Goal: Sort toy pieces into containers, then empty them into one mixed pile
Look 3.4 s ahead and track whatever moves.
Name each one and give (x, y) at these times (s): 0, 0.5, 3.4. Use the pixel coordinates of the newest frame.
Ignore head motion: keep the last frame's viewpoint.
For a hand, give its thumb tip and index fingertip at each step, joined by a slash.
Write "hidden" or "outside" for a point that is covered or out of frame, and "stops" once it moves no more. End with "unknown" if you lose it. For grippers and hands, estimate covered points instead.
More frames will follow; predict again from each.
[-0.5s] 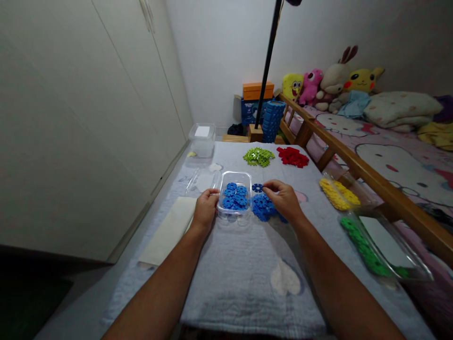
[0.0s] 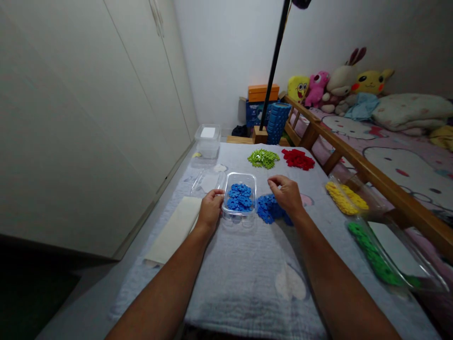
right hand: (266, 184)/(262, 185) (265, 204)/(262, 197) (257, 190)/(260, 188)

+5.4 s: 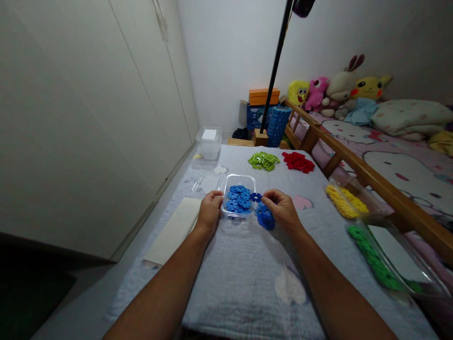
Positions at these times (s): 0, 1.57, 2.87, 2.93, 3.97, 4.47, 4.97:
right hand: (260, 198)/(263, 201) (266, 212)/(268, 214) (262, 212)/(261, 208) (262, 216)/(261, 210) (253, 199)/(251, 201) (259, 197)/(255, 198) (260, 214)/(258, 211)

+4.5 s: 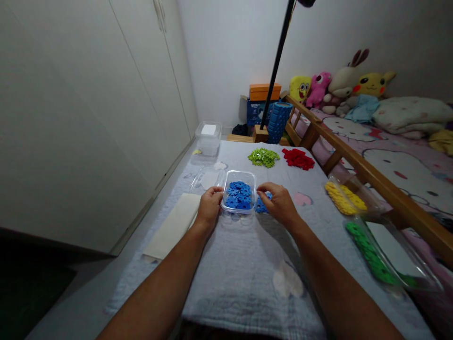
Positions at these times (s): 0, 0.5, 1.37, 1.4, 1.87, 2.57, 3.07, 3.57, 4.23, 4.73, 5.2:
blue snowflake toy piece: hidden (261, 207) (243, 191) (242, 192) hidden hidden hidden hidden hidden hidden hidden
blue snowflake toy piece: hidden hidden hidden hidden hidden hidden (275, 198) (253, 190) hidden hidden hidden
blue snowflake toy piece: hidden hidden hidden hidden hidden hidden hidden hidden (269, 198) (270, 198) (255, 189)
right hand: (259, 193)/(255, 194) (260, 211)/(257, 207) (244, 190)/(243, 188) (243, 190)/(242, 188) (283, 192)/(280, 191) (264, 205)/(263, 199) (272, 199)/(271, 196) (255, 189)/(253, 189) (276, 190)/(274, 188) (273, 195)/(272, 196) (262, 190)/(260, 191)

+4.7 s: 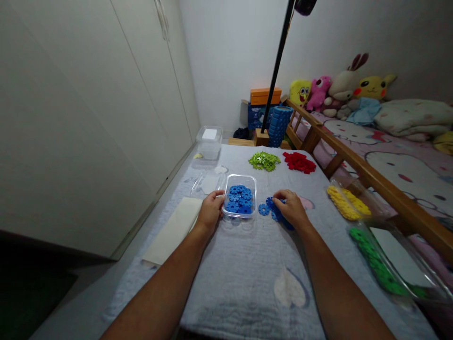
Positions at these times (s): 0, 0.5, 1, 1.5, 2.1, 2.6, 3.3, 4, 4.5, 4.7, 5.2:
blue snowflake toy piece: (270, 202) (255, 193) hidden hidden hidden hidden hidden hidden hidden hidden hidden
blue snowflake toy piece: (263, 210) (263, 210) (263, 210) (264, 207) (255, 190) hidden hidden hidden hidden hidden hidden
blue snowflake toy piece: hidden hidden hidden hidden hidden hidden (278, 200) (273, 195) (252, 187) (247, 192) hidden
right hand: (273, 199)/(273, 200) (262, 194)/(261, 196) (260, 190)/(257, 190) (262, 210)/(263, 205) (262, 193)/(262, 196) (250, 196)/(246, 195) (278, 200)/(275, 199) (276, 194)/(278, 195) (258, 190)/(257, 192) (256, 188)/(254, 187) (279, 201)/(278, 199)

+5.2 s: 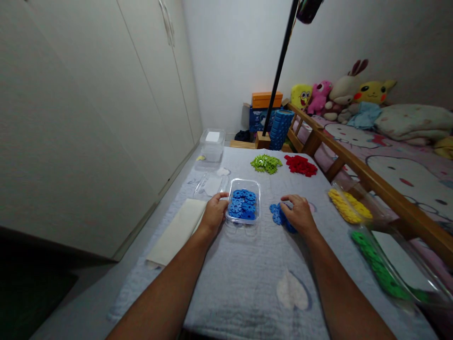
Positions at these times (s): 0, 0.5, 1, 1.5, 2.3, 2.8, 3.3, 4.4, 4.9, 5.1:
blue snowflake toy piece: hidden hidden (275, 210) (267, 205) hidden hidden hidden hidden hidden hidden
blue snowflake toy piece: hidden hidden hidden hidden (266, 223) (261, 195) hidden hidden hidden hidden
blue snowflake toy piece: hidden hidden hidden hidden hidden hidden hidden (280, 209) (258, 193) hidden
right hand: (281, 203)/(279, 202) (276, 218)/(276, 206) (275, 215)/(274, 210) (272, 206)/(273, 209) (266, 226)/(266, 220) (266, 195)/(268, 197) (277, 195)/(275, 197) (282, 205)/(282, 206) (262, 191)/(262, 194) (255, 194)/(253, 193)

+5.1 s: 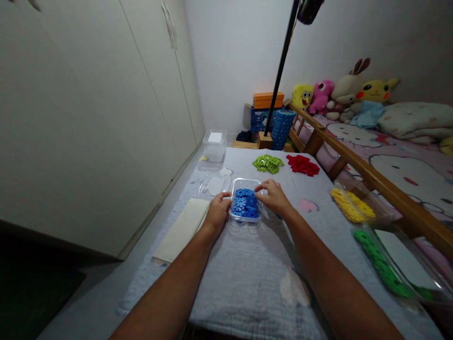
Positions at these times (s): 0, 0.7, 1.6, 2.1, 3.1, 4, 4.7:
blue snowflake toy piece: hidden (287, 210) (259, 189) hidden hidden hidden hidden
blue snowflake toy piece: hidden hidden hidden hidden (290, 212) (269, 200) hidden
right hand: (257, 194)/(256, 192) (284, 209)/(285, 207) (263, 188)/(265, 191) (274, 192)/(272, 194) (292, 210)/(293, 209) (270, 196)/(273, 196) (282, 196)/(281, 195)

